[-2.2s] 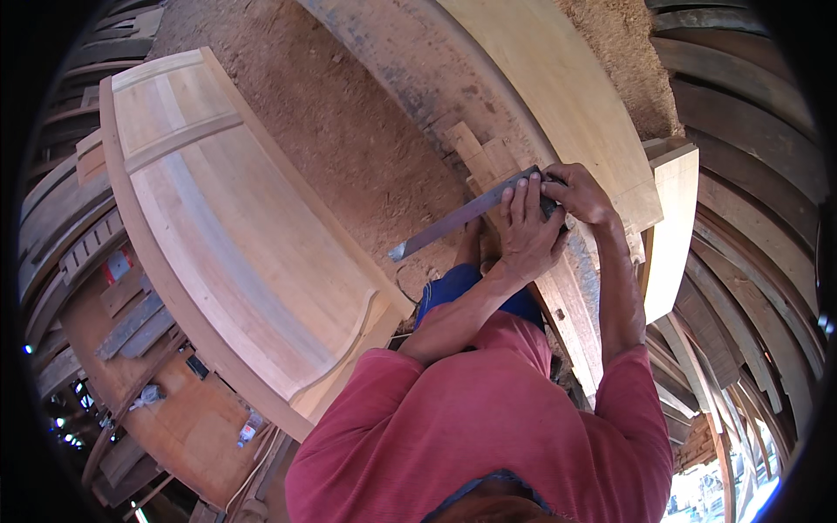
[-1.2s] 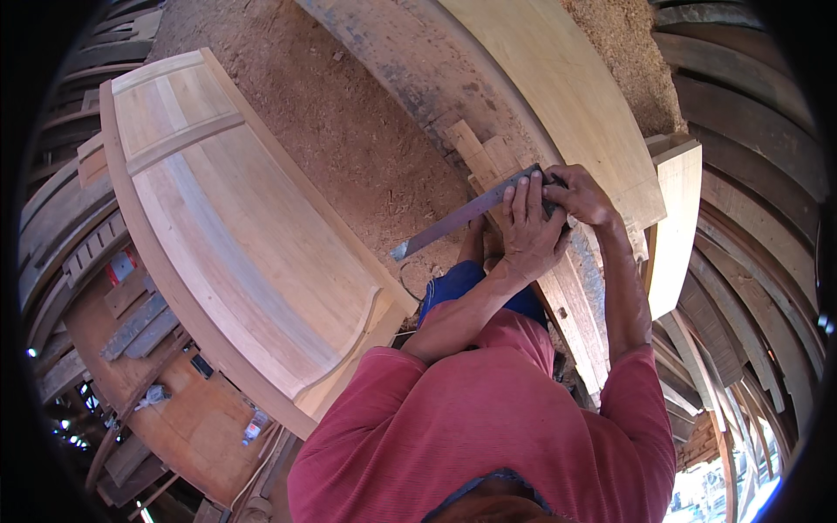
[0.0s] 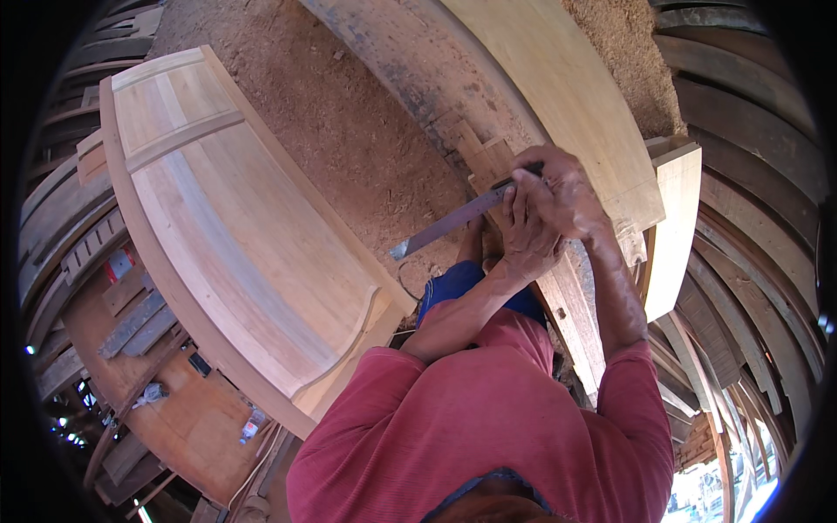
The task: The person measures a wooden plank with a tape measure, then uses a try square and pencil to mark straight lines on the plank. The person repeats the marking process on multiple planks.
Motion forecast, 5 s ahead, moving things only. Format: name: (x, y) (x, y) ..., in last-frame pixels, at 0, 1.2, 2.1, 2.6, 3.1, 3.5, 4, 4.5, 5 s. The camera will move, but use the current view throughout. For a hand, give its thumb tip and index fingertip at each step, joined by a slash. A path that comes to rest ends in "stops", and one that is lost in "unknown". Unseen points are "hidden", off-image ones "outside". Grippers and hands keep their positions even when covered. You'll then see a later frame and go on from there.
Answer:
metal try square: (487, 201) (519, 197) (524, 177) stops
black pencil: (517, 177) (566, 212) (535, 174) (534, 173) (534, 173) (533, 172) (550, 159) (529, 169) (525, 173)
left hand: (566, 233)/(560, 196) (493, 229)/(496, 224) (499, 211)/(509, 195) stops
right hand: (521, 173)/(523, 166) (560, 220)/(553, 200) (539, 181)/(532, 167) (536, 179)/(532, 167) (537, 178)/(532, 167) (535, 178)/(531, 166) (548, 158)/(550, 151) (537, 164)/(533, 159) (525, 172)/(525, 164)

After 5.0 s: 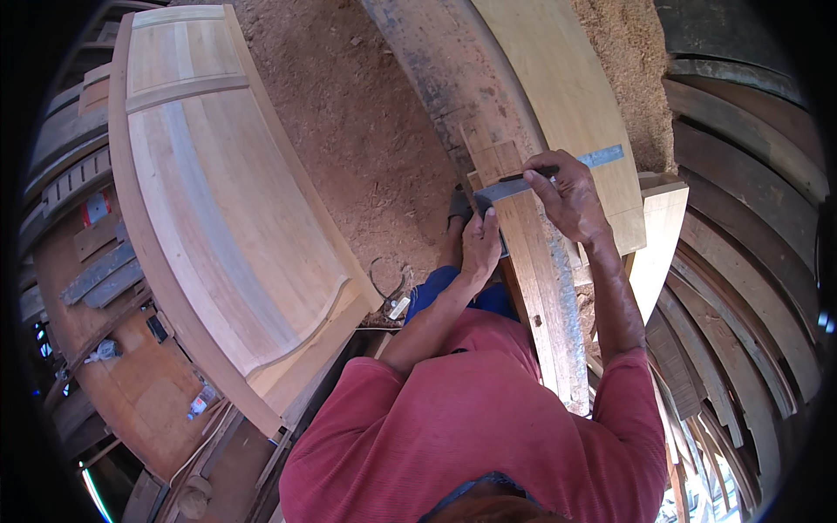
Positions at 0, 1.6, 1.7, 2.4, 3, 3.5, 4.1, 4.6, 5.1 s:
metal try square: (518, 184) (514, 180) (514, 180) (513, 181) (515, 180) (507, 184) (517, 179) (522, 177) (602, 272)
black pencil: (527, 175) (528, 177) (528, 177) (527, 178) (532, 175) (512, 174) (528, 167) (576, 163) (592, 300)
left hand: (491, 209)/(503, 203) (489, 205)/(501, 198) (489, 205)/(501, 198) (490, 205)/(503, 199) (490, 205)/(504, 200) (488, 206)/(502, 201) (489, 207)/(501, 201) (486, 207)/(499, 204) (552, 306)/(564, 296)
right hand: (528, 174)/(528, 168) (528, 183)/(525, 170) (528, 183)/(525, 169) (528, 184)/(524, 169) (535, 177)/(535, 165) (518, 174)/(516, 168) (528, 166)/(526, 162) (565, 163)/(565, 162) (583, 293)/(574, 292)

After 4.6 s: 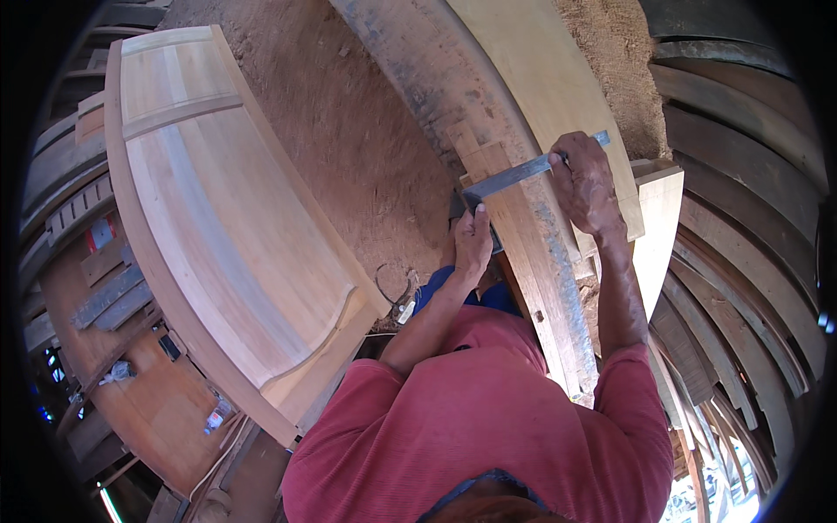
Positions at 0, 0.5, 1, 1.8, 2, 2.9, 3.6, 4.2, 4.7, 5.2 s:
metal try square: (513, 175) (599, 263) (581, 417) (503, 384) (499, 383) (487, 363) (506, 360) (515, 359) (523, 348) (525, 348)
black pencil: (564, 158) (592, 292) hidden hidden hidden hidden hidden hidden hidden hidden
reddish wooden plank: (536, 255) (536, 255) (547, 282) (553, 296) (554, 282) (557, 266) (556, 274) (560, 278) (559, 285) (558, 286)
pale wooden plank with holes: (522, 268) (522, 268) (522, 268) (522, 268) (522, 268) (522, 268) (522, 268) (522, 268) (538, 311) (537, 304)
left hand: (481, 207)/(493, 203) (552, 300)/(563, 289) (503, 281)/(530, 293) (520, 281)/(547, 272) (534, 262)/(557, 248) (552, 259)/(572, 246) (542, 269)/(564, 253) (547, 257)/(570, 240) (547, 269)/(563, 247) (555, 269)/(559, 249)
right hand: (553, 158)/(553, 158) (581, 285)/(573, 285) (573, 396)/(566, 390) (506, 379)/(495, 368) (500, 378)/(492, 367) (493, 359)/(484, 348) (515, 352)/(502, 346) (527, 345)/(514, 342) (537, 336)/(522, 328) (539, 334)/(522, 330)

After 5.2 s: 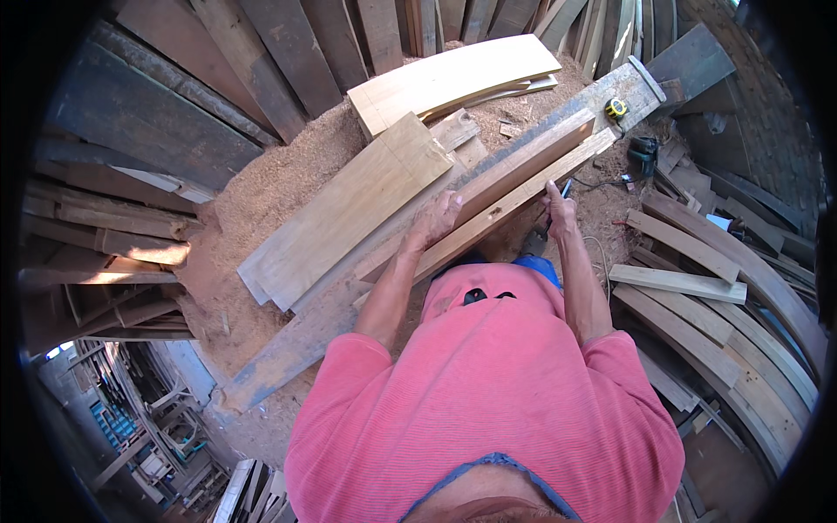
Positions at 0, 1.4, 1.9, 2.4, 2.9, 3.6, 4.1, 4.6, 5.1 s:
metal try square: (565, 191) (568, 207) (551, 197) (553, 193) (565, 204) (567, 212) (573, 212) (572, 199) (590, 217)
reddish wooden plank: (481, 187) (483, 189) (483, 193) (483, 186) (483, 187) (487, 190) (485, 221) stops
pale wooden plank with holes: (489, 216) (485, 205) (489, 216) (487, 219) (494, 227) (503, 228) (516, 216) (493, 191) (484, 186)
left hand: (459, 201)/(451, 193) (466, 235)/(452, 194) (470, 217)/(453, 188) (462, 223)/(451, 189) (463, 228)/(452, 190) (459, 231)/(446, 196) (490, 273)/(490, 222) (481, 232)/(481, 187) (451, 225)/(437, 184)
right hand: (548, 180)/(547, 199) (553, 193)/(547, 213) (533, 187)/(532, 200) (532, 178)/(534, 197) (543, 190)/(540, 201) (558, 203)/(553, 215) (563, 201)/(560, 215) (562, 190)/(549, 201) (583, 208)/(574, 216)

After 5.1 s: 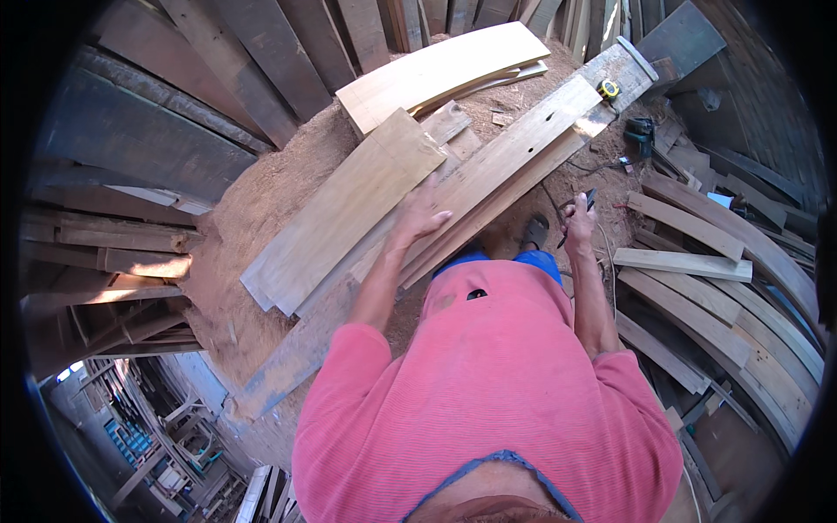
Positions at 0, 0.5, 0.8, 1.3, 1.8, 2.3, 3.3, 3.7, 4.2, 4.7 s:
metal try square: (588, 200) (565, 185) (585, 172) (529, 150) (400, 195) (335, 249) stops
black pencil: (564, 238) (545, 222) (555, 213) (507, 224) (434, 242) (486, 189) (478, 171) (479, 209) (484, 150) (480, 157)
pale wooden plank with holes: (479, 177) (477, 181) (484, 181) (477, 174) (468, 179) (468, 179) (459, 191) (460, 187) (463, 191) (480, 188)
left hand: (448, 219)/(431, 178) (387, 272)/(368, 251) (391, 276)/(366, 256) (391, 256)/(377, 232) (403, 225)/(428, 214) (356, 258)/(348, 260) (375, 271)/(364, 267) (375, 271)/(363, 266) (373, 272)/(362, 266) (367, 266)/(358, 261)
right hand: (581, 192)/(573, 201) (556, 178)/(548, 186) (578, 172)/(568, 172) (516, 176)/(518, 161) (437, 244)/(426, 219) (482, 189)/(479, 181) (467, 171)/(467, 171) (466, 207)/(464, 204) (481, 157)/(473, 151) (486, 160)/(489, 159)

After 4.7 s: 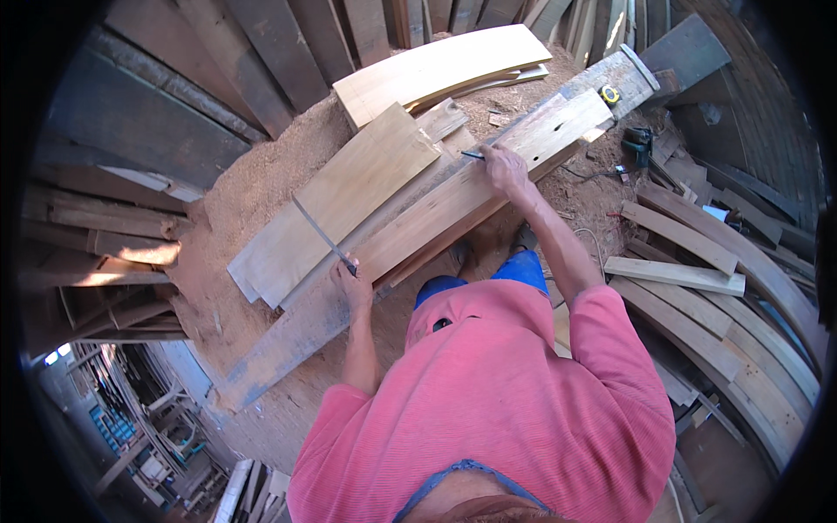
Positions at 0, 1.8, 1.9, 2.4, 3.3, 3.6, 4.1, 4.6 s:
metal try square: (330, 242) (512, 144) (514, 142) (514, 142) (515, 140) (515, 139) (510, 131) (503, 147)
black pencil: (475, 156) (536, 180) (538, 178) (540, 177) (541, 175) (585, 176) (545, 140) (572, 163)
pale wooden plank with holes: (473, 187) (503, 156) stops
left hand: (355, 260)/(346, 254) (516, 190)/(532, 162) (517, 190)/(533, 162) (518, 188)/(534, 160) (520, 189)/(536, 161) (520, 190)/(536, 159) (524, 190)/(536, 159) (508, 202)/(526, 172)
right hand: (481, 159)/(485, 159) (520, 178)/(518, 179) (523, 177)/(521, 178) (524, 176)/(523, 177) (526, 175)/(523, 178) (575, 168)/(571, 168) (542, 140)/(537, 137) (566, 161)/(562, 156)

